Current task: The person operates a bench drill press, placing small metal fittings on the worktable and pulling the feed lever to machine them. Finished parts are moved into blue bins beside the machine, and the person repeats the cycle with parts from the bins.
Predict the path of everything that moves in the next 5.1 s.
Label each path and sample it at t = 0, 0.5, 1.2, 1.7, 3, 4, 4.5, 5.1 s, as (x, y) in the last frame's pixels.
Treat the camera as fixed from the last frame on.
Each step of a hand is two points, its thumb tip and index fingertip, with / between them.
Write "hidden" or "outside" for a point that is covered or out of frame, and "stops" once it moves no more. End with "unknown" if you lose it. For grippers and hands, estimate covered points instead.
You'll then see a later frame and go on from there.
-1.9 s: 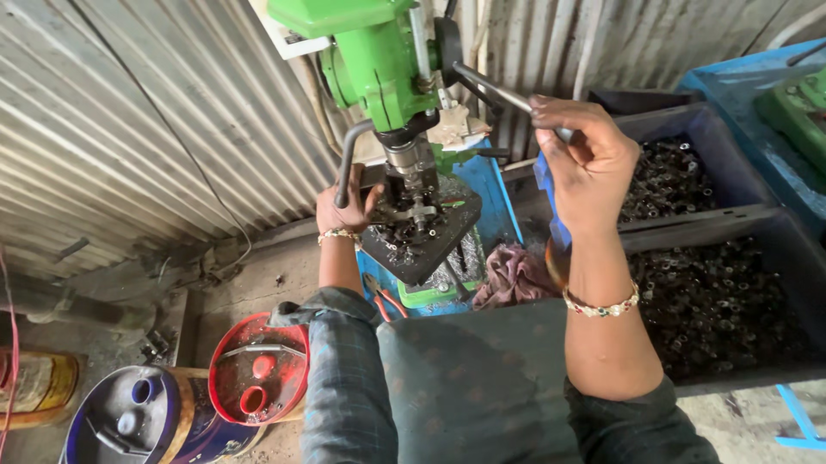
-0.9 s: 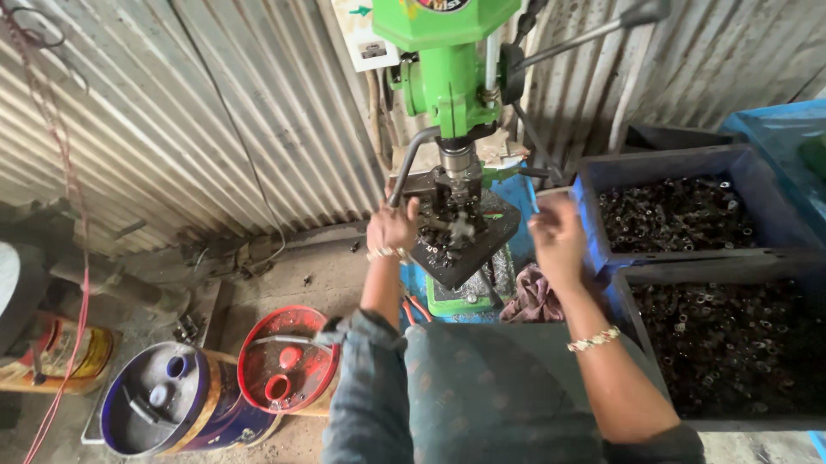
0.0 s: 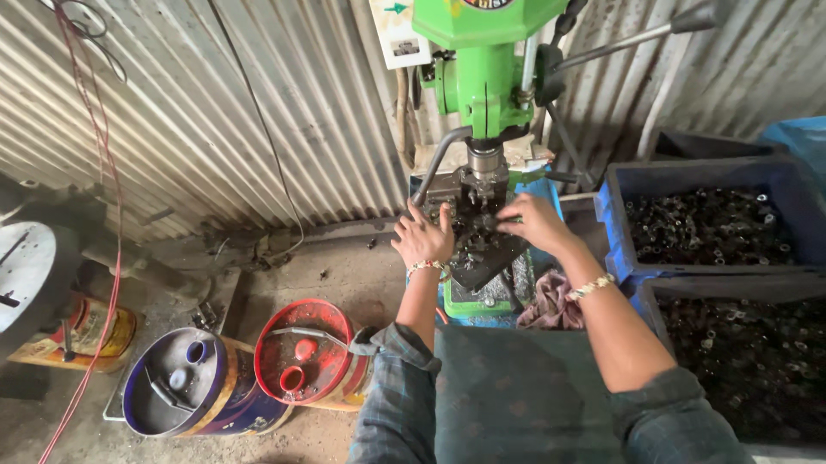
drill press feed lever with black knob: (625, 43) (625, 43) (625, 43) (625, 43) (589, 100) (592, 104) (592, 108) (587, 133)
small dark metal fitting: (493, 220) (530, 234) hidden hidden hidden hidden hidden hidden
small dark metal fitting: hidden hidden (516, 221) (501, 212) hidden hidden hidden hidden
left hand: (446, 205)/(404, 199) (438, 213)/(397, 209) (435, 201)/(392, 201) (438, 203)/(397, 202) (451, 195)/(430, 175) stops
right hand: (498, 228)/(498, 215) (519, 235)/(528, 222) (499, 220)/(508, 201) (480, 209)/(492, 195) (686, 102)/(654, 148) (687, 118)/(655, 163) (683, 131)/(653, 166) (674, 172)/(647, 202)

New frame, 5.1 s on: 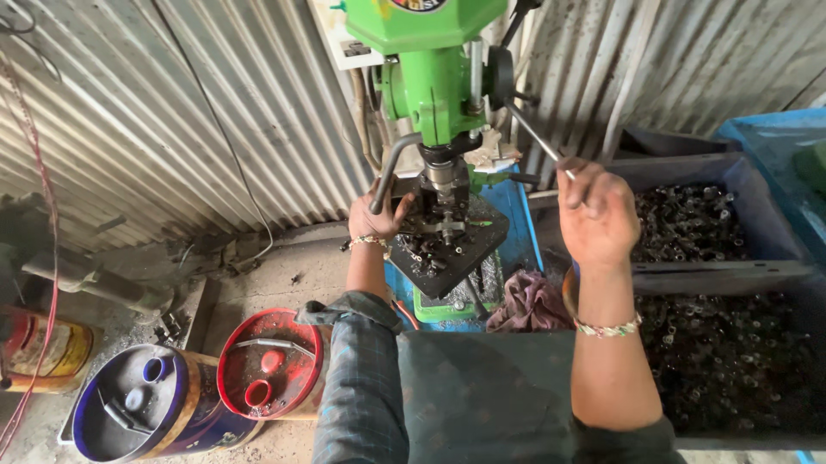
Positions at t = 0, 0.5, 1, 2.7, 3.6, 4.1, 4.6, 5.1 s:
drill press feed lever with black knob: (542, 143) (564, 60) stops
small dark metal fitting: hidden hidden hidden hidden (450, 232) (449, 225) (468, 230) (470, 210)
left hand: (414, 193)/(394, 173) (404, 209)/(360, 202) (405, 205)/(362, 201) (394, 192)/(366, 181) (391, 206)/(353, 206) (398, 214)/(374, 204) (408, 208)/(369, 212) (399, 210)/(357, 208)
right hand: (626, 183)/(602, 211) (460, 213)/(462, 191) (545, 205)/(560, 196) (448, 245)/(446, 231) (435, 242)/(440, 221) (441, 231)/(447, 213) (456, 231)/(461, 218) (456, 214)/(474, 199)

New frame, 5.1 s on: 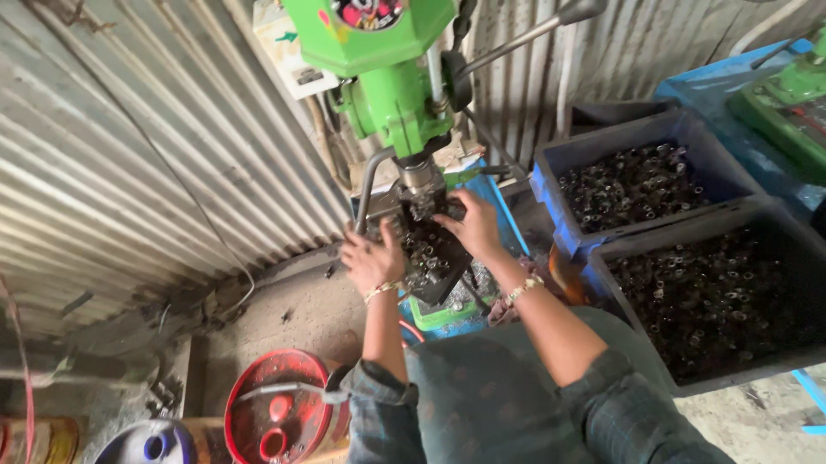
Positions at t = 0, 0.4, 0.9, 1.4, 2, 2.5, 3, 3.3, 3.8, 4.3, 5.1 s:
drill press feed lever with black knob: (523, 39) (523, 39) (511, 88) (508, 105) (516, 110) (521, 112) (522, 116) (521, 121) (520, 128) (518, 40) (518, 40)
left hand: (383, 222)/(340, 230) (376, 211)/(362, 197) (377, 214)/(358, 203) (377, 215)/(357, 204) (386, 214)/(365, 205) (390, 208)/(366, 198) (390, 209)/(364, 195) (390, 209)/(363, 195) (383, 204)/(352, 192) (380, 212)/(342, 222) (385, 211)/(359, 229)
right hand: (439, 214)/(453, 196) (584, 116)/(587, 98) (551, 73)/(533, 67) (554, 110)/(534, 107) (568, 121)/(556, 116) (580, 124)/(570, 121) (581, 135)/(570, 129) (581, 142)/(571, 138) (570, 181)/(568, 156) (441, 217)/(441, 196) (462, 239)/(462, 221)

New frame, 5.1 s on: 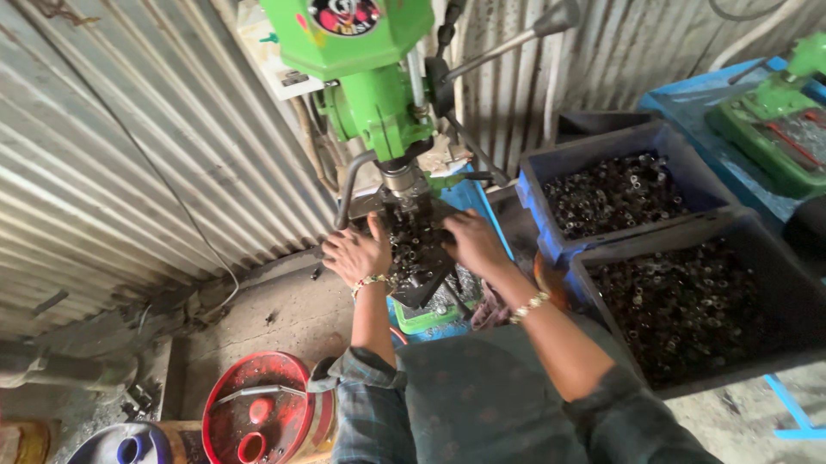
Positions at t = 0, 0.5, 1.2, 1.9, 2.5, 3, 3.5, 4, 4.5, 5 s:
drill press feed lever with black knob: (503, 46) (503, 46) (503, 46) (482, 77) (496, 99) (497, 105) (497, 110) (498, 115) (498, 119) (497, 125)
small dark metal fitting: (443, 236) (449, 228) (455, 216) hidden hidden hidden hidden hidden hidden hidden
left hand: (372, 213)/(345, 231) (372, 212)/(347, 236) (363, 214)/(326, 218) (379, 205)/(360, 206) (384, 202)/(364, 198) stops
right hand: (448, 242)/(449, 224) (442, 240)/(441, 218) (443, 218)/(458, 204) (570, 36)/(525, 74) (577, 85)/(553, 124) (576, 97)/(551, 133) (577, 106)/(551, 142) (573, 115)/(550, 150) (573, 125)/(549, 156) (570, 136)/(549, 165)

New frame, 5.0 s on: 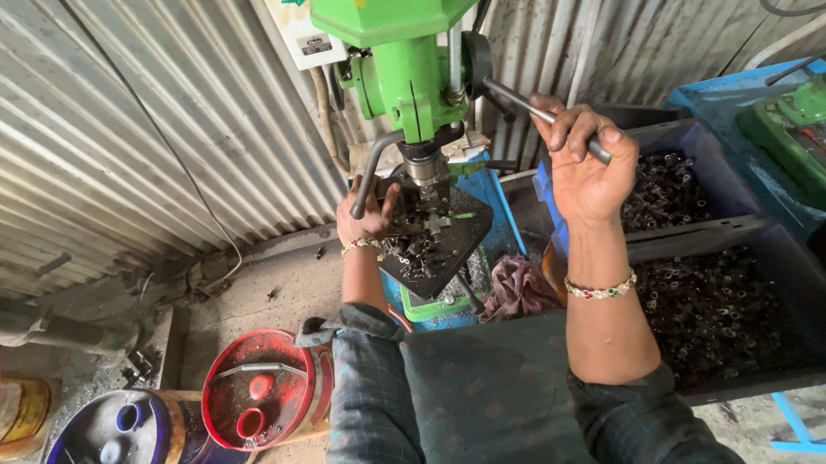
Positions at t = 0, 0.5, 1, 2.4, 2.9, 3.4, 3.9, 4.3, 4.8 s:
drill press feed lever with black knob: (536, 111) (504, 134) (545, 30) (545, 30) (545, 30) (545, 30) (543, 32) (544, 81) (538, 88)
left hand: (399, 185)/(377, 181) (378, 190)/(355, 178) (376, 208)/(365, 221) (392, 203)/(366, 219) (394, 201)/(353, 205) (389, 191)/(359, 172) (400, 192)/(379, 181) (398, 192)/(375, 178) (394, 193)/(371, 177)
right hand: (610, 129)/(582, 158) (593, 161)/(569, 142) (453, 206)/(452, 189) (446, 217)/(445, 209) (431, 199)/(431, 191) (503, 177)/(507, 173) outside (651, 72)/(620, 100) (640, 92)/(611, 113)

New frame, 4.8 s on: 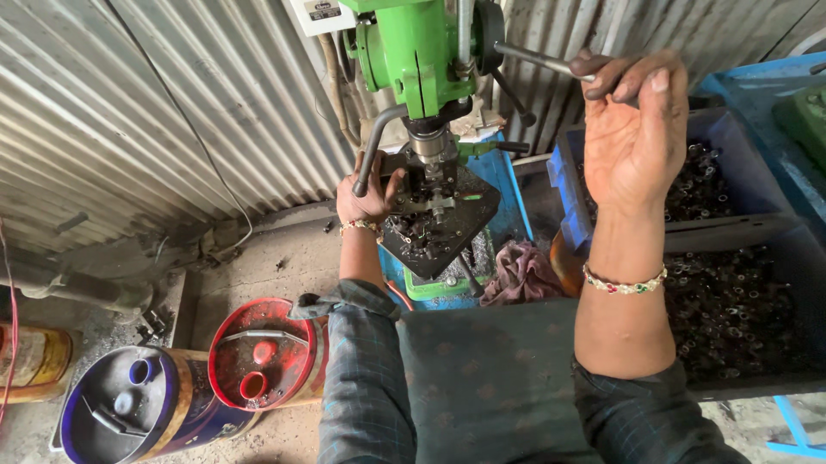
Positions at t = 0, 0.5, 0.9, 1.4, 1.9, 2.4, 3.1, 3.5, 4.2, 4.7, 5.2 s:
drill press feed lever with black knob: (552, 63) (550, 68) (549, 74) (550, 80) (547, 84) (547, 97) (547, 7) stops
small dark metal fitting: hidden hidden hidden hidden hidden hidden hidden hidden (445, 204) (452, 192) (497, 190)
left hand: (401, 170)/(379, 152) (401, 170)/(379, 153) (401, 171)/(380, 153) (401, 171)/(379, 153) (402, 170)/(379, 152) (403, 168)/(380, 152) (379, 163)/(355, 172) (389, 180)/(356, 191) (405, 181)/(355, 174) (409, 179)/(362, 174) (389, 162)/(348, 152)
right hand: (664, 72)/(630, 94) (655, 87)/(622, 113) (647, 95)/(619, 120) (644, 108)/(615, 126) (641, 116)/(613, 138) (631, 136)/(607, 157) (462, 193)/(462, 176) (444, 194)/(450, 181) (450, 215)/(443, 195) (448, 205)/(448, 181) (477, 184)/(501, 173)

